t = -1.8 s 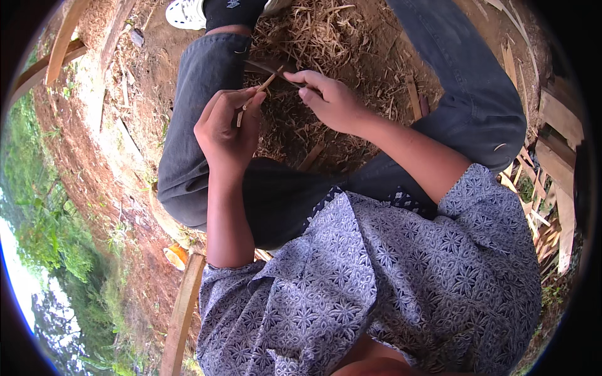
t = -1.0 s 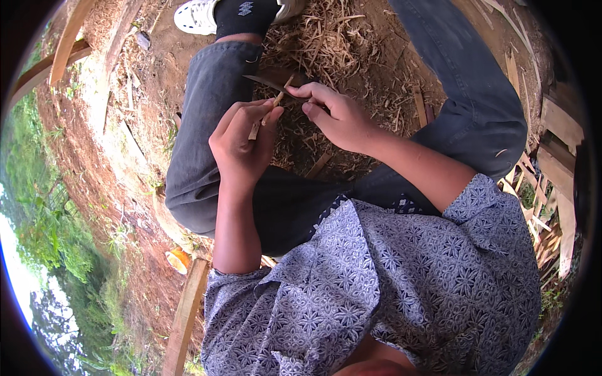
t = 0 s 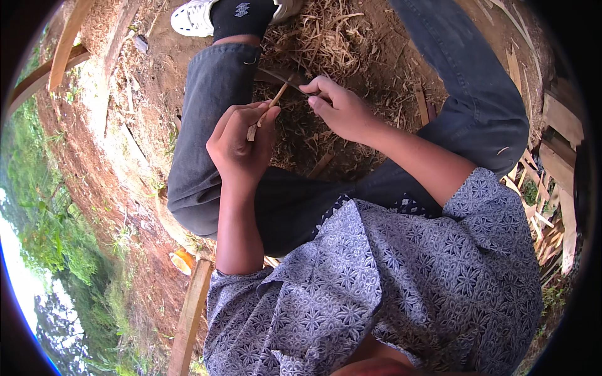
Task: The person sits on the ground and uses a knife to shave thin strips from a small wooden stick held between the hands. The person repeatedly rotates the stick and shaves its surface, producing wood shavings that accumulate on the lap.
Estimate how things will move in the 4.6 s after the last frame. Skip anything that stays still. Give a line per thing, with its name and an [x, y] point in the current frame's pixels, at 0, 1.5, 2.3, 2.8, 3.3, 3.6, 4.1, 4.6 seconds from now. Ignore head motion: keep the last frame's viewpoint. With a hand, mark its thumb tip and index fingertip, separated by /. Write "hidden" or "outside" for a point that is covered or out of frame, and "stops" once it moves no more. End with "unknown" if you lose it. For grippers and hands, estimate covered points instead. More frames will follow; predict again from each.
curved knife with wooden handle: [301, 89] [297, 94] [294, 94] [303, 91] [315, 89] [312, 91] [318, 90] [321, 88]
left hand: [272, 106]/[263, 110] [273, 107]/[267, 106] [275, 111]/[266, 110] [277, 111]/[268, 110] [278, 111]/[273, 110] [279, 112]/[272, 109] [275, 111]/[268, 115] [282, 114]/[276, 110]
right hand: [311, 99]/[304, 89] [313, 103]/[304, 94] [307, 103]/[299, 90] [315, 100]/[309, 90] [318, 95]/[312, 84] [320, 97]/[315, 86] [321, 94]/[317, 86] [320, 92]/[314, 83]

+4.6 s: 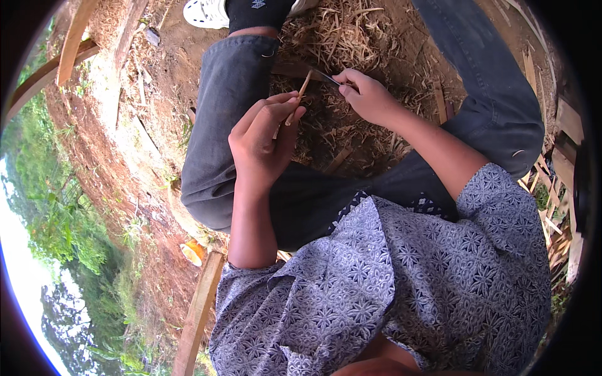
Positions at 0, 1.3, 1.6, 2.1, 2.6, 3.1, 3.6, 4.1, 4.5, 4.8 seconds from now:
thin wooden stick: [298, 99] [290, 99] [288, 99] [289, 98] [288, 94] [265, 105] [263, 145] [256, 131] [257, 128] [256, 123]
curved knife with wooden handle: [337, 83] [322, 86] [318, 89] [321, 86] [333, 79] [357, 44] [388, 113] [368, 117] [373, 113] [378, 113]
left hand: [299, 109]/[293, 105] [290, 104]/[279, 109] [286, 101]/[277, 109] [292, 102]/[279, 108] [285, 94]/[275, 104] [194, 134]/[204, 135] [180, 164]/[195, 161] [194, 140]/[179, 118] [204, 139]/[182, 117] [201, 129]/[199, 112]
right hand: [336, 86]/[330, 77] [333, 92]/[327, 83] [332, 94]/[328, 84] [333, 92]/[327, 80] [340, 81]/[336, 73] [350, 39]/[329, 54] [363, 142]/[365, 129] [349, 140]/[356, 139] [354, 132]/[360, 133] [356, 130]/[360, 132]

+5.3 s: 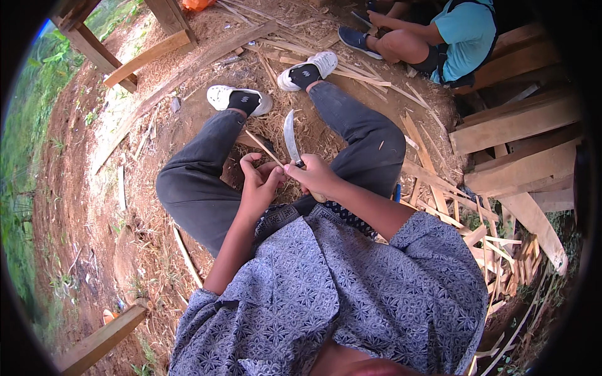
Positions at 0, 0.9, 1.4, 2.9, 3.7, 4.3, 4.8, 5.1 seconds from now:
thin wooden stick: [268, 151] [256, 164] [246, 165] hidden hidden [161, 146] [239, 136] [239, 138]
curved knife with wooden handle: [299, 163] [414, 226] [405, 223] hidden hidden [408, 220] hidden hidden
left hand: [278, 167]/[266, 156] [228, 145]/[231, 140] [209, 144]/[200, 134] [188, 246]/[185, 235] [88, 146]/[98, 144] [109, 100]/[122, 77] [227, 137]/[229, 132] [235, 138]/[235, 134]
right hand: [285, 168]/[290, 172] [407, 222]/[407, 227] [405, 223]/[407, 223] [386, 140]/[383, 138] [389, 186]/[385, 186] [345, 169]/[348, 171] [439, 158]/[438, 153] [444, 99]/[440, 91]

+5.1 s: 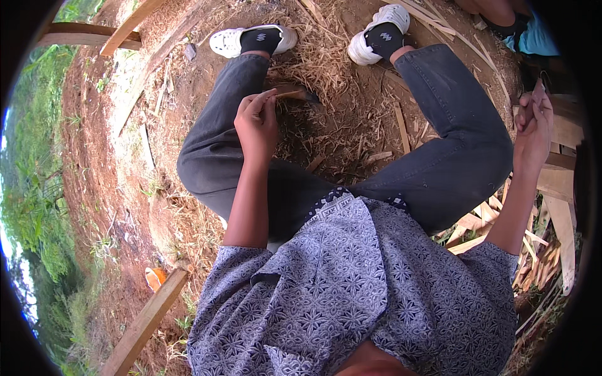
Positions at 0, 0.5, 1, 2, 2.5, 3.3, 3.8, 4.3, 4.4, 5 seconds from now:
thin wooden stick: [280, 95] [322, 134] [319, 140] [300, 150] [303, 142] [298, 134] [283, 124] [269, 128] [274, 122] [292, 128]
small flat gray scraper blade: [538, 91] [315, 123] [324, 123] [297, 142] [308, 131] [310, 121] hidden hidden hidden hidden
left hand: [275, 96]/[275, 91] [319, 148]/[320, 135] [319, 157]/[312, 155] [301, 155]/[294, 153] [299, 154]/[290, 154] [288, 145]/[281, 149] [274, 134]/[263, 140] [268, 129]/[259, 134] [272, 131]/[264, 134] [283, 140]/[274, 145]
right hand: [539, 102]/[534, 87] [326, 124]/[315, 120] [328, 130]/[322, 127] [309, 140]/[306, 141] [313, 134]/[317, 136] [315, 122]/[314, 125] [297, 114]/[284, 106] [281, 126]/[262, 116] [290, 123]/[272, 112] [301, 136]/[282, 117]

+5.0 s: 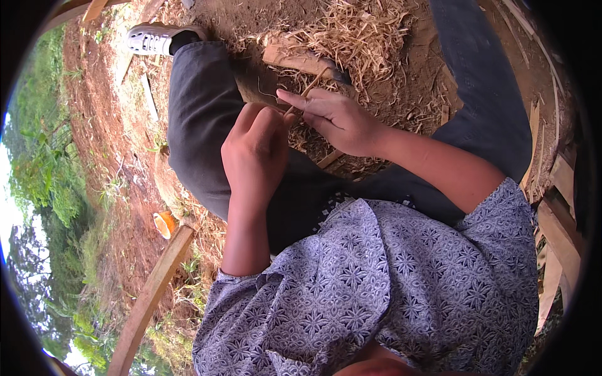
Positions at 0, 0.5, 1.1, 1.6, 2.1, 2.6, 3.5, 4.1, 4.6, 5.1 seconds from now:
left hand: [285, 116]/[274, 124] [282, 114]/[273, 122] [273, 113]/[265, 120] [270, 113]/[260, 121] [275, 115]/[266, 122] [274, 111]/[265, 120] [272, 109]/[263, 118] [270, 110]/[261, 121] stops
right hand: [308, 108]/[287, 82] [306, 108]/[282, 86] [302, 106]/[279, 83] [317, 88]/[298, 66] [317, 91]/[298, 76] [316, 94]/[294, 79] [316, 91]/[298, 73] [303, 110]/[277, 87] [311, 99]/[288, 81] [315, 92]/[295, 75]

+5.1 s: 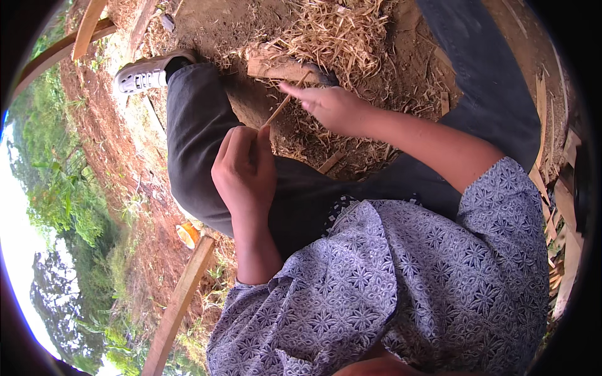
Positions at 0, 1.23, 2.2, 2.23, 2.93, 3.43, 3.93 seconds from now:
thin wooden stick: [276, 113] [276, 115] [272, 112] [273, 112] [283, 114] [295, 123] [291, 121]
left hand: [262, 128]/[254, 144] [265, 130]/[255, 148] [262, 127]/[257, 142] [262, 126]/[257, 142] [274, 133]/[270, 141] [286, 141]/[277, 149] [286, 135]/[277, 144]
right hand: [307, 97]/[286, 83] [312, 99]/[288, 82] [309, 110]/[284, 92] [314, 101]/[292, 84] [326, 77]/[320, 72] [322, 83]/[325, 82] [315, 82]/[322, 80]

